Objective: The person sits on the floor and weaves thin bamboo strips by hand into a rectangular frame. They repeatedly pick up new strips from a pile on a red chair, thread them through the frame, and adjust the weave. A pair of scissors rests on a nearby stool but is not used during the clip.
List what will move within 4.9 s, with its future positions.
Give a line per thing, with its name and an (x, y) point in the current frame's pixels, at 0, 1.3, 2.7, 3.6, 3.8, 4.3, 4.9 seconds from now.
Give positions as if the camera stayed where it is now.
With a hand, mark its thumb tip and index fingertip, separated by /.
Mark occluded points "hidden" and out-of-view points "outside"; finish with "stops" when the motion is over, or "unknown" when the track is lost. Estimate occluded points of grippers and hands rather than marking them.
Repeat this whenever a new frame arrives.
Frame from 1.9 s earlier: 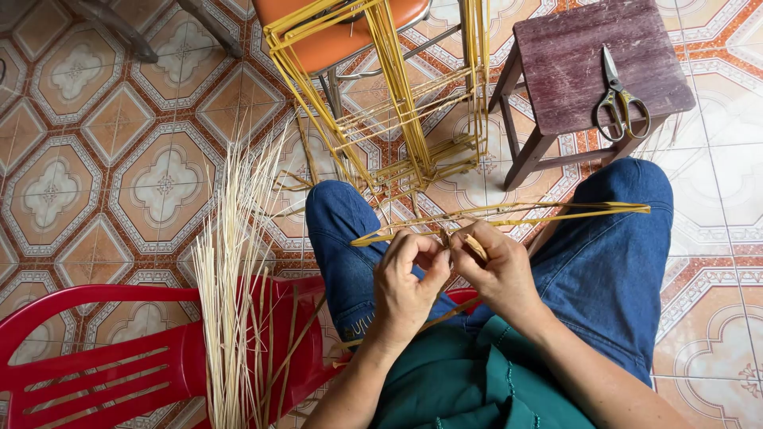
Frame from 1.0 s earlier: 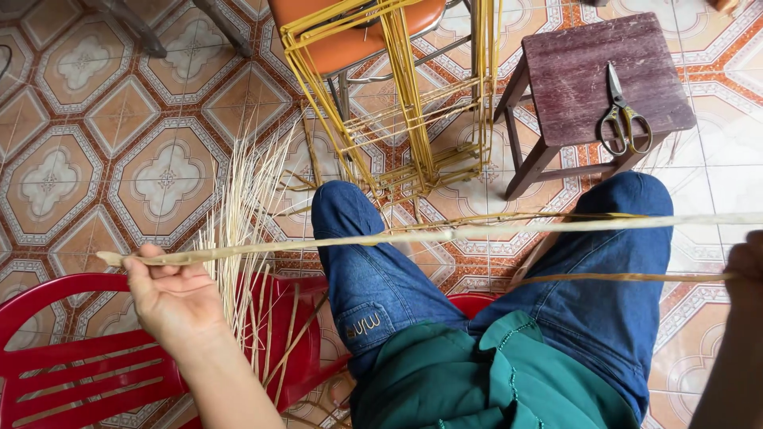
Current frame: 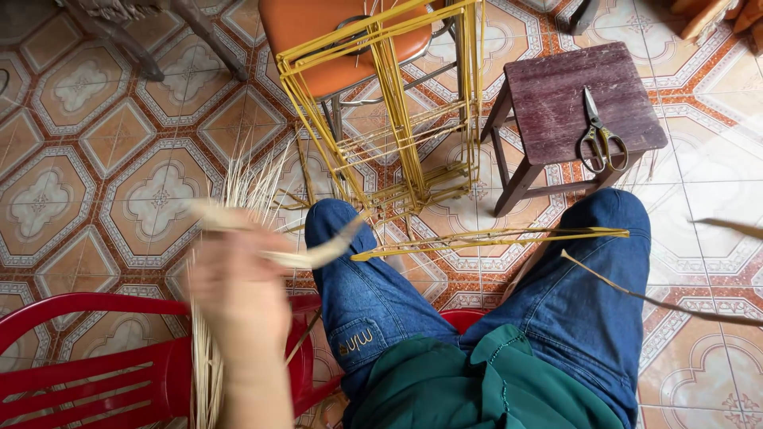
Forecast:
yellow rectangular weaving frame: (491, 240) (470, 227) (474, 222) (471, 216) (477, 215) (464, 214) (468, 216)
flat tan binding strip: (656, 302) hidden (679, 316) (506, 292) (486, 288) (451, 281) (418, 287)
wide pale split strip: (298, 259) hidden (541, 124) stops
left hand: (246, 236)/(260, 225) (441, 217)/(442, 204) (347, 235)/(351, 222) (328, 242)/(329, 231) (338, 236)/(342, 228) (320, 259)/(332, 244) (340, 243)/(343, 234)

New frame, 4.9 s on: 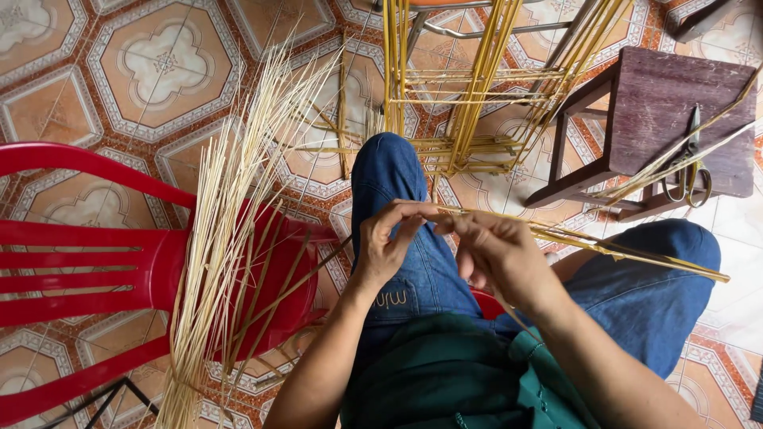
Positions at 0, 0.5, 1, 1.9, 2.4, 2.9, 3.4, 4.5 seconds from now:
yellow rectangular weaving frame: (575, 238) (573, 235) (591, 244) (598, 247) (581, 248) (567, 241) (558, 226) (563, 237)
flat tan binding strip: (501, 300) (499, 155) (447, 236) (471, 162) (453, 170) (448, 173) (453, 184) (443, 196)
thin pale bamboo strip: hidden hidden hidden hidden hidden hidden (259, 196) (299, 149)
left hand: (420, 214)/(429, 206) (436, 213)/(434, 201) (438, 219)/(438, 210) (449, 212)/(440, 211) (444, 208)/(438, 214) (440, 202)/(441, 211) (274, 217)/(257, 219) (301, 272)/(308, 254)
right hand: (463, 222)/(441, 236) (617, 100)/(537, 117) (449, 252)/(450, 240) (462, 188)/(459, 190) (451, 200)/(449, 200) (449, 193)/(450, 197) (458, 178)/(464, 187) (470, 208)/(456, 185)

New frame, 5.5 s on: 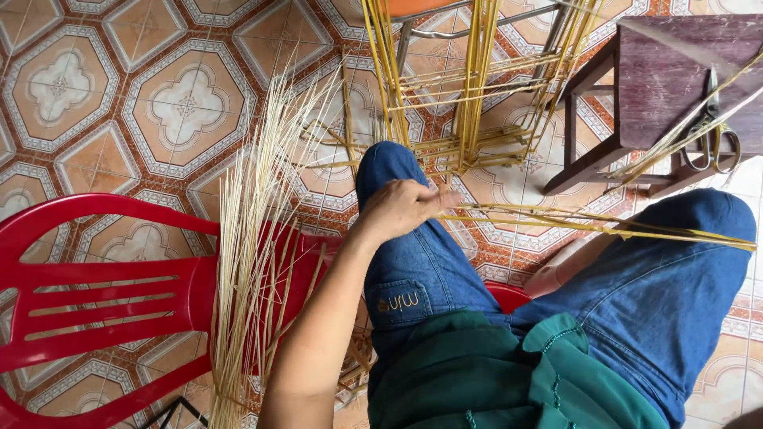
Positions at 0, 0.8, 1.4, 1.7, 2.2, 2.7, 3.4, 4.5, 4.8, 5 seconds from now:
yellow rectangular weaving frame: (590, 223) (595, 234) (591, 238) (590, 239) (590, 236) (596, 238) (594, 236) (595, 240) stops
flat tan binding strip: (447, 203) (593, 232) (472, 185) (458, 191) (465, 236) (472, 258) (462, 250) (455, 244) (459, 245) (461, 247)
thin pale bamboo strip: (680, 45) (575, 228) (571, 232) (570, 234) (568, 237) (572, 237) (566, 237) (571, 237) stops
left hand: (449, 193)/(424, 209) (491, 189)/(506, 168) (439, 232)/(434, 218) (443, 232)/(437, 216) (446, 231)/(444, 223) (440, 233)/(450, 222) (451, 220)/(442, 222) (466, 218)/(453, 225) (502, 226)/(483, 230) (511, 234)/(498, 242)
right hand: (698, 200)/(695, 192) (457, 234)/(462, 218) (461, 213)/(460, 211) (461, 207)/(467, 203) (457, 252)/(464, 229) (482, 259)/(468, 271) (461, 257)/(467, 219) (463, 254)/(460, 251) (468, 259)/(457, 259) (471, 257)/(460, 256)

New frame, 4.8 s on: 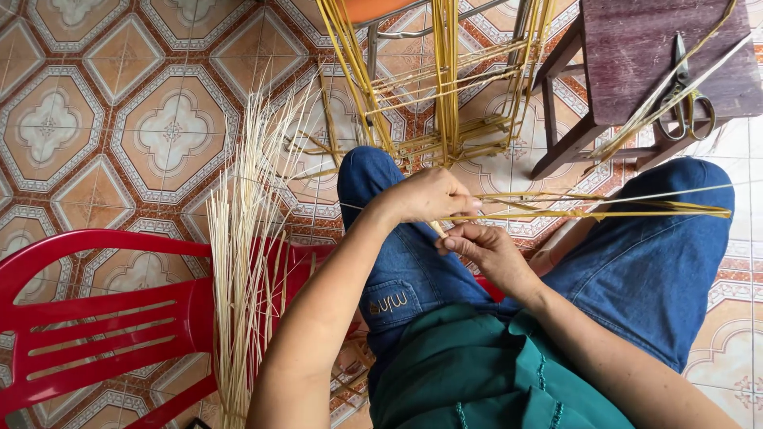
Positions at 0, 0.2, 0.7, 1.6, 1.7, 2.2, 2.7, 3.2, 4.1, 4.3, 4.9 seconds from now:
yellow rectangular weaving frame: (572, 207) (573, 207) (565, 203) (566, 199) (568, 200) (563, 204) (576, 202) (574, 203) (569, 202) (558, 199) (523, 202)
flat tan binding strip: (440, 231) (442, 233) (447, 231) (441, 201) (440, 201) (447, 240) (489, 218) (458, 225) (453, 185) (442, 158) (439, 187)
thin pale bamboo strip: (546, 211) (547, 205) (419, 107) (324, 101) (324, 103) (454, 141) (380, 109) (438, 131) (368, 142) (355, 140) (359, 155)
left hand: (476, 207)/(460, 213) (485, 214)/(475, 223) (414, 170)/(419, 177) (438, 210)/(420, 204) (440, 209)/(419, 205) (440, 202)/(430, 215) (445, 214)/(437, 204) (449, 200)/(436, 199) (435, 209)/(443, 207) (438, 205)/(435, 209) (439, 194)/(438, 201)
right hand: (450, 244)/(441, 246) (452, 242)/(442, 243) (463, 237)/(452, 250) (451, 206)/(444, 196) (452, 210)/(442, 201) (461, 245)/(464, 220) (488, 192)/(464, 203) (457, 235)/(458, 198) (483, 174)/(454, 180) (486, 168)/(460, 174) (499, 161)/(501, 162)

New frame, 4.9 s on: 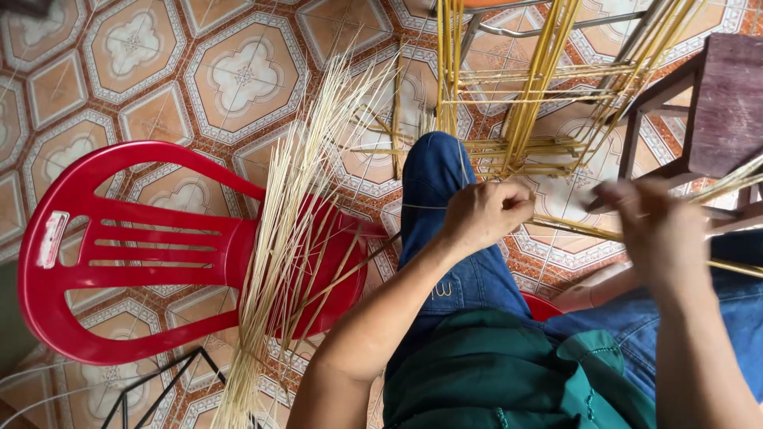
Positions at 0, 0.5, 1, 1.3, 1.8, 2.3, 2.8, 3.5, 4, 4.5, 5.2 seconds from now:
yellow rectangular weaving frame: (620, 236) (645, 236) (608, 220) (607, 209) (605, 204) (607, 206) (606, 209) (626, 231) (669, 224) (682, 230) (683, 234)
flat tan binding strip: (531, 197) (544, 172) (544, 173) (543, 168) (541, 165) (539, 164) (541, 167) (550, 177) (557, 186) (557, 186) (578, 188)
thin pale bamboo strip: (458, 143) (465, 141) (538, 108) (538, 84) (542, 81) (545, 82) (545, 90) (586, 107) (628, 125) stops
thin pale bamboo strip: hidden hidden hidden hidden hidden (335, 139) outside (405, 129) (597, 202) (635, 127) (604, 144)
left hand: (529, 204)/(523, 210) (520, 203)/(518, 202) (341, 141)/(345, 143) (350, 137)/(354, 143) (345, 137)/(346, 142) (337, 153)/(336, 163) (321, 13)/(325, 9) (660, 169)/(686, 159) (547, 186)/(550, 182) (519, 165)/(525, 160) (522, 177)/(532, 170)
right hand: (611, 188)/(607, 190) (541, 204)/(543, 207) (532, 205)/(544, 209) (534, 206)/(544, 204) (530, 205)/(544, 205) (527, 203)/(541, 204) (528, 201)/(538, 203) (627, 208)/(640, 176) outside (544, 253)/(541, 248) (545, 222)/(550, 215)

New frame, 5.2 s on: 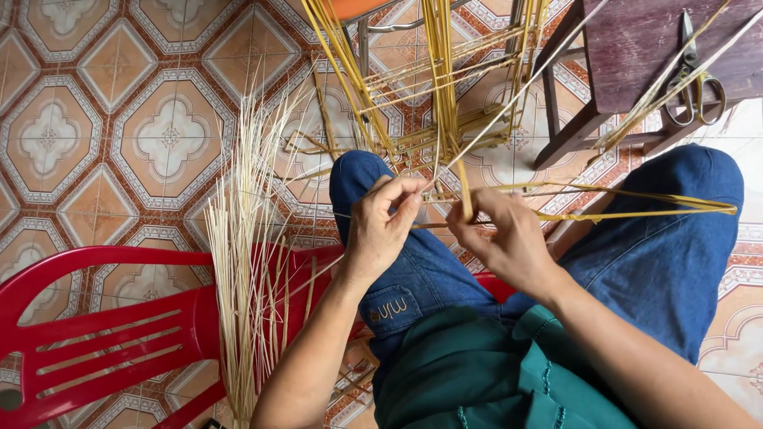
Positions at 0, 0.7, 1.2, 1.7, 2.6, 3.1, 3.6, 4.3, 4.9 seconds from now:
flat tan binding strip: (465, 191) (465, 190) (459, 212) (459, 236) (463, 198) (466, 236) (471, 236) (462, 233) (463, 228)
thin pale bamboo strip: (436, 155) (436, 155) (436, 155) (436, 155) (436, 155) (436, 155) (436, 155) (491, 187) (500, 188)
thin pale bamboo strip: (477, 139) (477, 219) (474, 220) (475, 220) (486, 222) (479, 222) (480, 222) (490, 217) (492, 215)
left hand: (417, 194)/(424, 183) (434, 228)/(441, 218) (444, 228)/(445, 214) (444, 231)/(441, 223) (457, 215)/(448, 209) (415, 227)/(440, 216) (459, 241)/(465, 220) (466, 210)/(462, 207) (473, 209)/(473, 211)
right hand: (454, 228)/(457, 219) (480, 142)/(479, 153) (460, 189)/(468, 202) (471, 244)/(473, 232) (478, 254)/(478, 228) (469, 252)/(468, 249) (479, 250)/(473, 260) (472, 241)/(467, 230) (467, 238)/(454, 241)

